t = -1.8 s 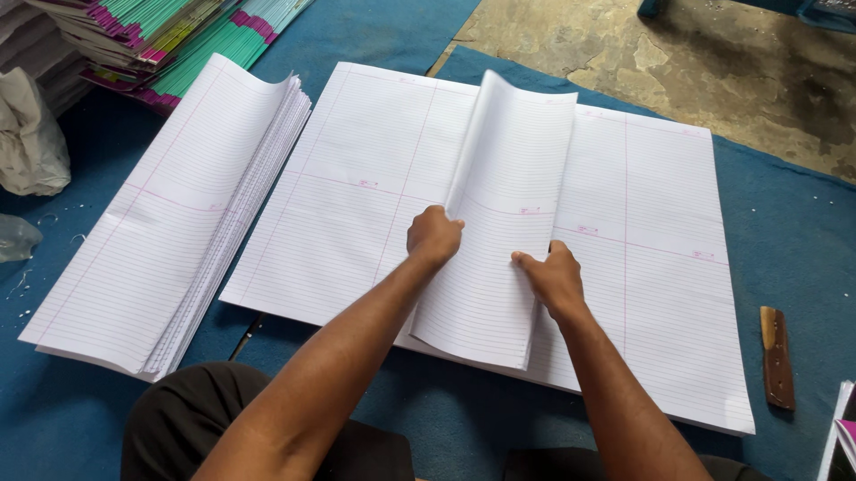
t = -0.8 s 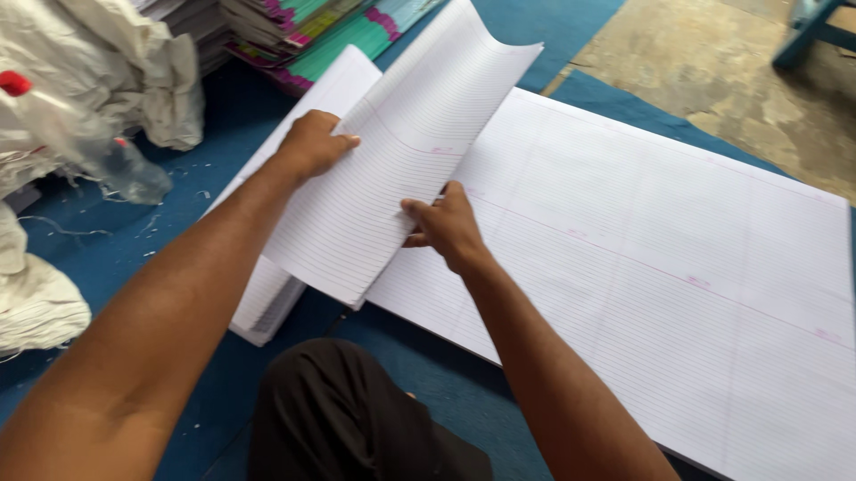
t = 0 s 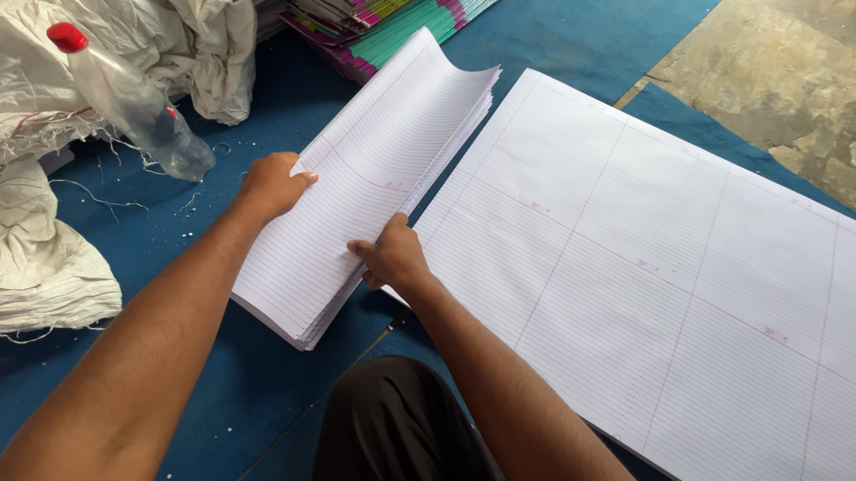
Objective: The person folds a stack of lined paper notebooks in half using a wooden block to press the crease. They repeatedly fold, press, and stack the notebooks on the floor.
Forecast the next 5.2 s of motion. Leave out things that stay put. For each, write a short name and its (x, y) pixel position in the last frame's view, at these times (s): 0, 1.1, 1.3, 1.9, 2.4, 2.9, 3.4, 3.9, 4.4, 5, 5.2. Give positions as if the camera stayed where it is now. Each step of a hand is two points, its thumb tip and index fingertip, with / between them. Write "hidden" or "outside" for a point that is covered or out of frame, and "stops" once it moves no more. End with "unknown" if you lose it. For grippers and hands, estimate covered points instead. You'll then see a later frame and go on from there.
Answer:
bundle of large lined sheets: (629, 267) (629, 267) (629, 267) (629, 267) (629, 267) (629, 267) (629, 267) (639, 274) (639, 273) (649, 278) (650, 276)
left hand: (314, 177)/(306, 175) (308, 183)/(292, 177) (315, 179)/(307, 145) (522, 302)/(522, 278) (624, 383)/(623, 348) (726, 442)/(730, 427) outside outside outside outside outside
right hand: (353, 238)/(384, 231) (357, 240)/(414, 222) (384, 228)/(413, 219) (547, 324)/(549, 291) (685, 396)/(698, 371) outside outside outside outside outside outside

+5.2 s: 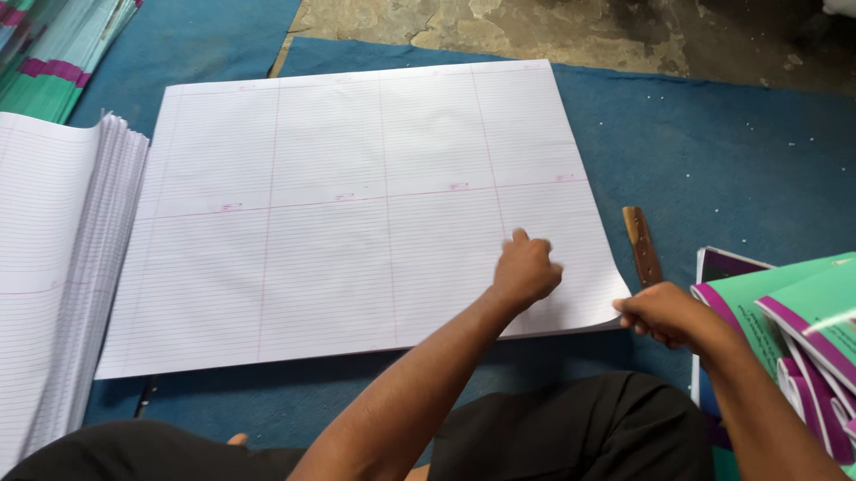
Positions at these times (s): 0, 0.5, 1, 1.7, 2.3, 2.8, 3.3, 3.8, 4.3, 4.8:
left hand: (559, 268)/(546, 261) (524, 185)/(545, 198) (513, 169)/(534, 183) (550, 157)/(535, 161) (566, 171)/(535, 162) (568, 178)/(541, 153) (581, 175)/(563, 169) (582, 177)/(564, 168) (579, 178)/(562, 167) (569, 190)/(569, 166)
right hand: (615, 304)/(630, 327) (588, 324)/(614, 333) (605, 328)/(639, 333) (605, 329)/(636, 337) stops

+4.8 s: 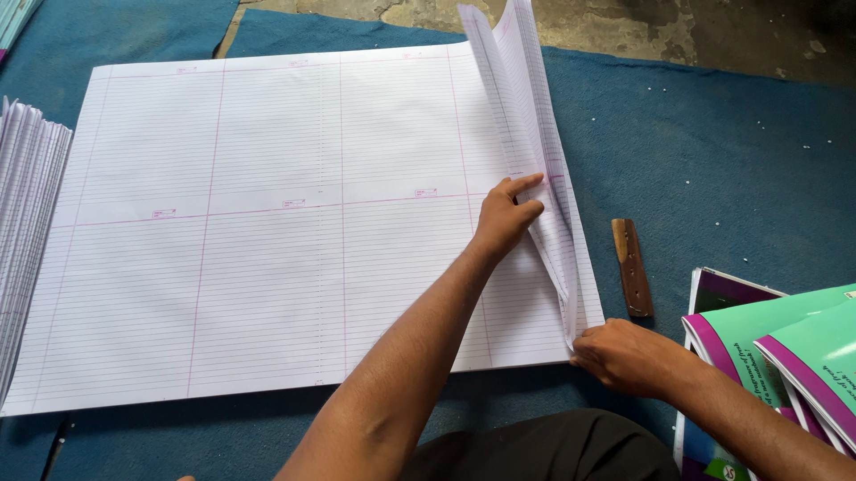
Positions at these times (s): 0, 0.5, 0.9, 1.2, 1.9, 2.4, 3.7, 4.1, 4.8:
bundle of large lined sheets: (338, 206) (337, 206) (337, 205) (336, 205) (338, 204) (334, 201) (332, 204) (330, 209) (370, 210)
left hand: (540, 205)/(543, 176) (557, 194)/(540, 180) (553, 194)/(539, 180) (542, 205)/(519, 154) (560, 194)/(544, 182) (542, 196)/(535, 199) (534, 176)/(519, 163) (547, 195)/(531, 205) (348, 205)/(348, 210)
right hand: (570, 365)/(601, 374) (573, 365)/(600, 374) (573, 365)/(602, 374) (571, 364)/(601, 373) (571, 364)/(601, 375) (570, 365)/(600, 371) (576, 235)/(575, 244) (553, 220)/(558, 234) (392, 227)/(416, 206)

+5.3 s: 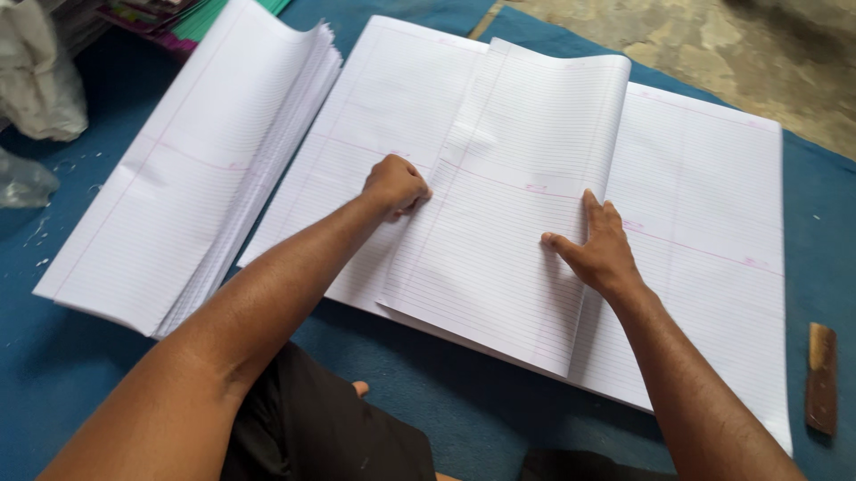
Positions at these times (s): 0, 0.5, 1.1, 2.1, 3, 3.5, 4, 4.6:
bundle of large lined sheets: (506, 198) (440, 174) (412, 168) (411, 166) (419, 167) (421, 167) (414, 170) (411, 168)
left hand: (428, 195)/(423, 194) (327, 161)/(310, 148) (293, 151)/(290, 147) (285, 149)/(289, 154) (330, 181)/(329, 167) (456, 246)/(457, 175) (454, 244)/(454, 184) (450, 243)/(450, 179)
right hand: (543, 239)/(591, 196) (492, 215)/(536, 173) (491, 187)/(504, 165) (492, 184)/(519, 160) (482, 192)/(493, 173) (486, 192)/(496, 171) (516, 205)/(539, 175) (767, 310)/(791, 304)

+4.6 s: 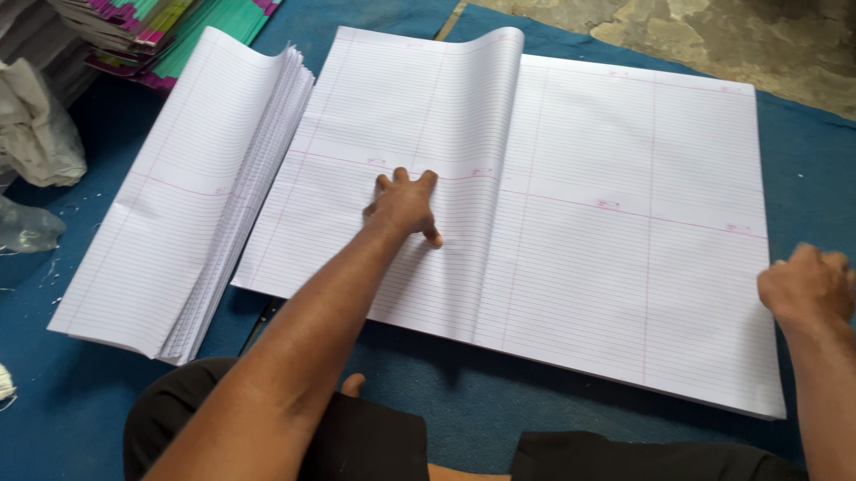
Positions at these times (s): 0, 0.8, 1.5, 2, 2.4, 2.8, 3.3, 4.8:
wooden block: hidden (785, 251) (510, 215) (511, 227) (520, 162) (530, 100) (527, 63) (517, 209)
left hand: (442, 245)/(435, 182) (443, 248)/(444, 171) (438, 248)/(449, 170) (434, 247)/(448, 169) (432, 247)/(448, 168) (432, 248)/(447, 169) (433, 251)/(445, 169) (438, 248)/(437, 164)
right hand: (777, 274)/(801, 265) (772, 254)/(783, 247) (489, 218)/(477, 194) (494, 229)/(481, 212) (507, 165)/(499, 142) (520, 102)/(517, 78) (529, 67)/(535, 49) (499, 215)/(488, 193)

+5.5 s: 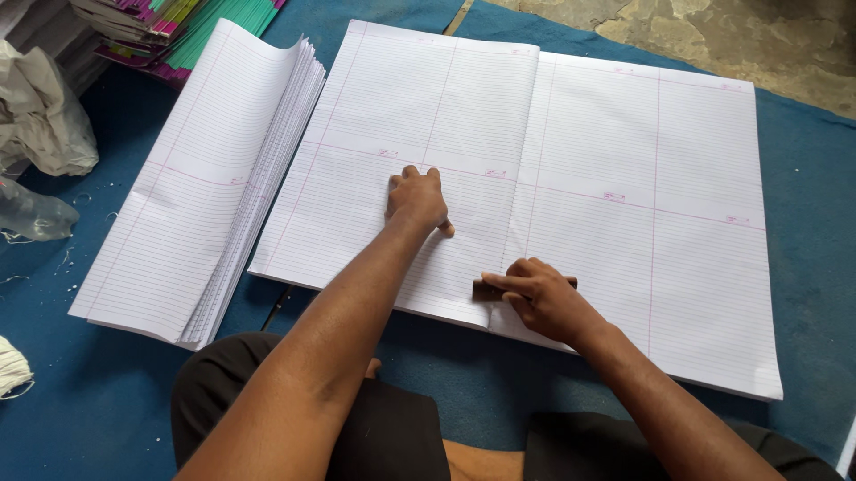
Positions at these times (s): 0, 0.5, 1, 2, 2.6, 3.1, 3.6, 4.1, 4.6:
bundle of large lined sheets: (408, 164) (411, 165) (407, 165) (410, 165) (418, 168) (479, 184) (501, 186) (490, 185) (472, 178)
wooden block: (522, 289) (522, 304) (541, 267) (662, 264) stops
left hand: (454, 234)/(432, 184) (456, 232)/(429, 202) (457, 232)/(429, 206) (460, 230)/(430, 199) (439, 212)/(432, 184) (388, 204)/(377, 196) (394, 198)/(392, 192) (392, 190)/(395, 190) (401, 190)/(396, 192)
right hand: (505, 296)/(483, 279) (511, 316)/(484, 300) (535, 270)/(520, 251) (535, 205)/(551, 201) (518, 186)/(519, 196) (586, 207)/(589, 215) (583, 189)/(607, 182) (520, 210)/(518, 189) (476, 209)/(510, 164)

